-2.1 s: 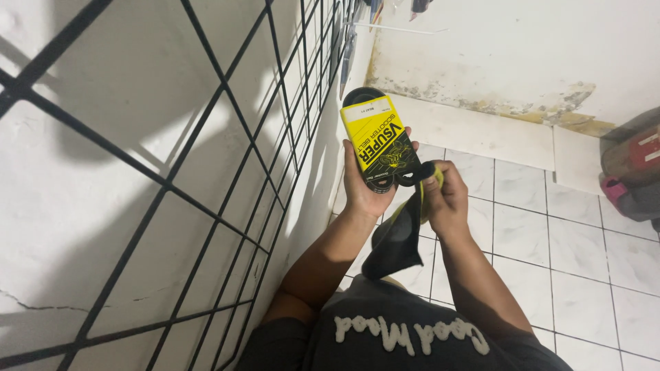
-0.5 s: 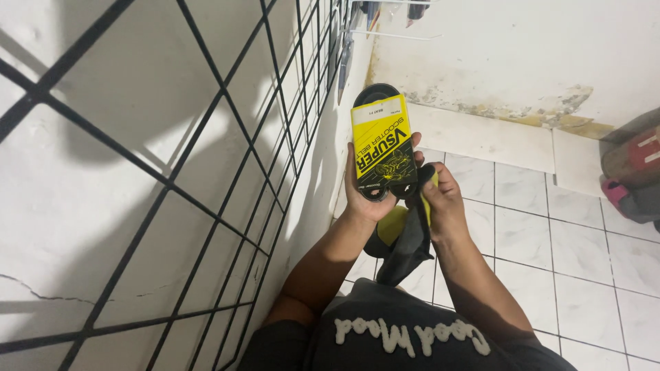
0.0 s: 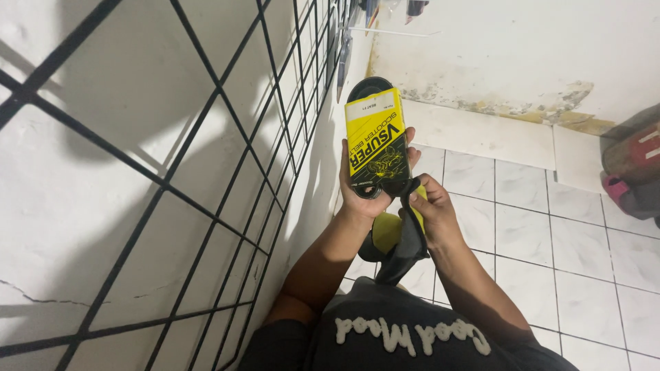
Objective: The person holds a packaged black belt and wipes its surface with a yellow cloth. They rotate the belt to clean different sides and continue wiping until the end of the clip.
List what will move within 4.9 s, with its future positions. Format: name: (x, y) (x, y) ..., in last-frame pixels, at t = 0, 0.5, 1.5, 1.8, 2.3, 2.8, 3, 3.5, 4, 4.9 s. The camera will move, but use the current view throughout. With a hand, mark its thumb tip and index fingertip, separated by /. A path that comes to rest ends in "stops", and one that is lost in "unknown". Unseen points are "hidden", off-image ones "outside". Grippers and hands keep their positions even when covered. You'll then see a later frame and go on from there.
black belt in yellow sleeve: (376, 138) (380, 140) (366, 140) (363, 136) (360, 136) (365, 141) (372, 143) (378, 147) (379, 145) (386, 143)
yellow and dark grey cloth: (399, 232) (403, 231) (401, 231) (398, 223) (397, 221) (393, 212) (395, 218) (396, 232) (406, 226) (411, 232)
left hand: (341, 136)/(392, 123) (342, 137)/(397, 125) (351, 160)/(383, 129) (355, 144)/(373, 119) (329, 142)/(369, 117) (329, 152)/(372, 124) (336, 152)/(374, 126) (347, 157)/(378, 133) (365, 163)/(381, 136) (352, 147)/(382, 129)
right hand: (409, 194)/(413, 195) (417, 189)/(422, 186) (389, 206)/(404, 195) (383, 187)/(395, 176) (388, 193)/(399, 184) (408, 184)/(408, 172) (412, 191)/(415, 182) (399, 202)/(396, 195) (407, 202)/(406, 191) (419, 198)/(419, 194)

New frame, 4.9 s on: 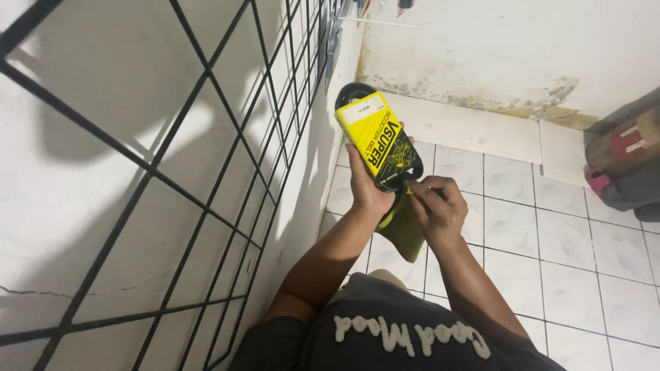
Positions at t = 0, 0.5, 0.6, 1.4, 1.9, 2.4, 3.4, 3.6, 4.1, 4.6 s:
black belt in yellow sleeve: (377, 136) (376, 134) (377, 134) (372, 128) (371, 126) (370, 126) (371, 126) (370, 126) stops
yellow and dark grey cloth: (403, 225) (396, 231) (394, 231) (386, 233) (385, 233) (386, 233) (384, 233) (383, 232) (383, 233) (378, 232)
left hand: (343, 140)/(374, 122) (338, 141)/(372, 118) (340, 142)/(375, 118) (335, 139)/(382, 113) (333, 138)/(383, 114) (333, 137)/(383, 112) (335, 137)/(383, 114) (335, 138)/(382, 114) (335, 137)/(381, 113) (328, 139)/(378, 110)
right hand: (411, 191)/(410, 188) (408, 197)/(409, 190) (404, 194)/(405, 186) (399, 199)/(393, 188) (397, 200)/(393, 184) (400, 204)/(396, 188) (397, 202)/(393, 185) (396, 200)/(393, 182) (403, 200)/(397, 186) (397, 196)/(390, 183)

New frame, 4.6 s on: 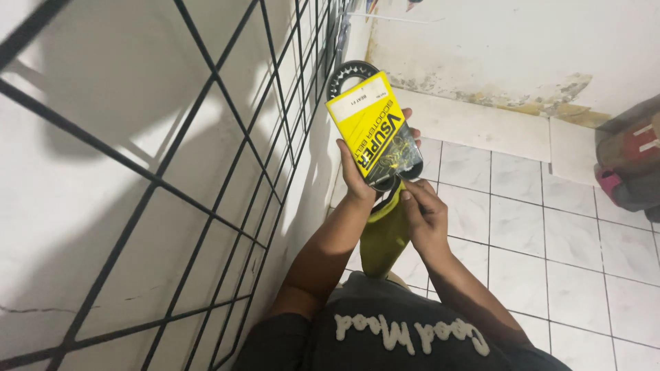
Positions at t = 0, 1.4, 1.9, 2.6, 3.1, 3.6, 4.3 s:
black belt in yellow sleeve: (373, 124) (383, 130) stops
yellow and dark grey cloth: (384, 231) (409, 213) (409, 217) (413, 215) (409, 217) stops
left hand: (335, 136)/(387, 108) (346, 136)/(388, 113) (346, 131)/(389, 113) (347, 136)/(390, 115) (344, 139)/(384, 115) (345, 140)/(383, 117) (352, 139)/(388, 116)
right hand: (404, 195)/(397, 182) (416, 184)/(426, 169) (432, 181)/(438, 169) (437, 173)/(437, 169) (423, 181)/(434, 170) (418, 184)/(432, 170) (432, 173)/(434, 170)

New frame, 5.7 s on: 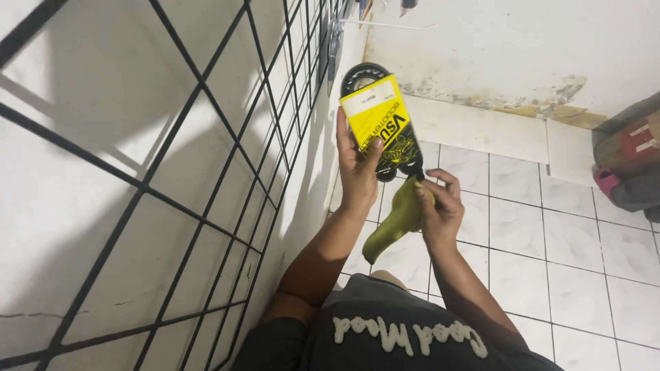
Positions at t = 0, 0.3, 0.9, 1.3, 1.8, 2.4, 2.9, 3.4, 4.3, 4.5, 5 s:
black belt in yellow sleeve: (379, 122) (420, 146) (389, 126) (412, 143) (424, 153) (430, 153) (429, 151) (420, 133) (432, 147) (427, 135) (435, 143)
yellow and dark grey cloth: (400, 215) (435, 199) (406, 210) (410, 206) (421, 213) (413, 213) (417, 211) (404, 206) (413, 212) (414, 223) (419, 220)
left hand: (382, 143)/(341, 113) (410, 167)/(387, 121) (385, 151)/(352, 108) (404, 163)/(379, 119) (419, 176)/(398, 129) (418, 199)/(409, 129) (412, 202)/(408, 129) (404, 187)/(391, 123) (416, 196)/(408, 132) (410, 191)/(398, 127) (416, 198)/(407, 132)
right hand: (416, 188)/(419, 180) (495, 147)/(490, 136) (434, 170)/(432, 164) (433, 164)/(437, 153) (448, 142)/(443, 138) (441, 144)/(432, 140) (432, 142)/(422, 140) (412, 164)/(398, 161) (439, 139)/(428, 135) (416, 169)/(405, 164) (437, 154)/(423, 148)

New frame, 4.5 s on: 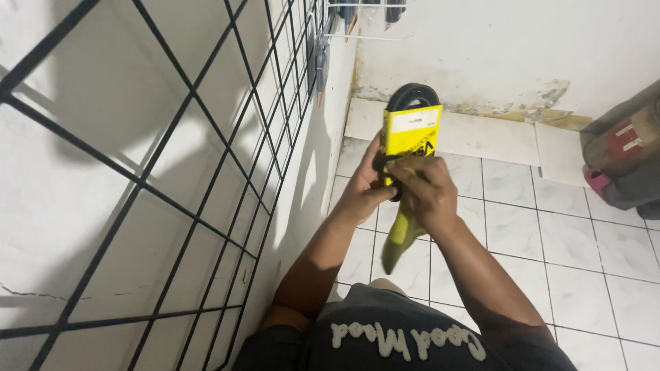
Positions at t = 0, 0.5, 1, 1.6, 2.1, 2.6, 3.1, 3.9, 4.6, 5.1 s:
black belt in yellow sleeve: (411, 139) (419, 146) (422, 153) (399, 134) (420, 146) (420, 148) (420, 154) (423, 150) (406, 137) (421, 151)
yellow and dark grey cloth: (403, 224) (408, 220) (412, 216) (393, 217) (412, 220) (410, 213) (414, 215) (415, 216) (393, 220) (433, 206)
left hand: (399, 193)/(384, 132) (404, 199)/(392, 137) (404, 204)/(397, 142) (391, 188)/(372, 125) (400, 199)/(390, 137) (404, 202)/(394, 139) (406, 205)/(402, 142) (403, 203)/(396, 141) (393, 191)/(376, 130) (399, 202)/(392, 139)
right hand: (402, 171)/(391, 167) (421, 156)/(407, 151) (441, 136)/(427, 133) (416, 179)/(400, 177) (430, 158)/(413, 156) (427, 144)/(414, 141) (431, 133)/(415, 131) (445, 141)/(430, 140) (425, 174)/(406, 172) (465, 135)/(447, 133)

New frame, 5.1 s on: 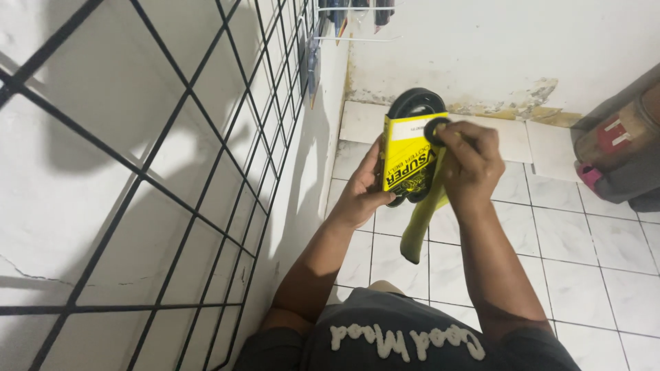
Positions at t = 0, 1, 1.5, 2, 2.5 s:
black belt in yellow sleeve: (414, 148) (384, 129) (369, 126) (379, 135) (368, 138)
yellow and dark grey cloth: (427, 202) (396, 226) (388, 204) (390, 197) (412, 54)
left hand: (394, 199)/(385, 138) (383, 181)/(357, 125) (369, 178)/(342, 122) (369, 185)/(352, 125) (354, 189)/(346, 122)
right hand: (455, 131)/(438, 129) (402, 183)/(387, 179) (409, 166)/(398, 163) (412, 137)/(409, 127) outside

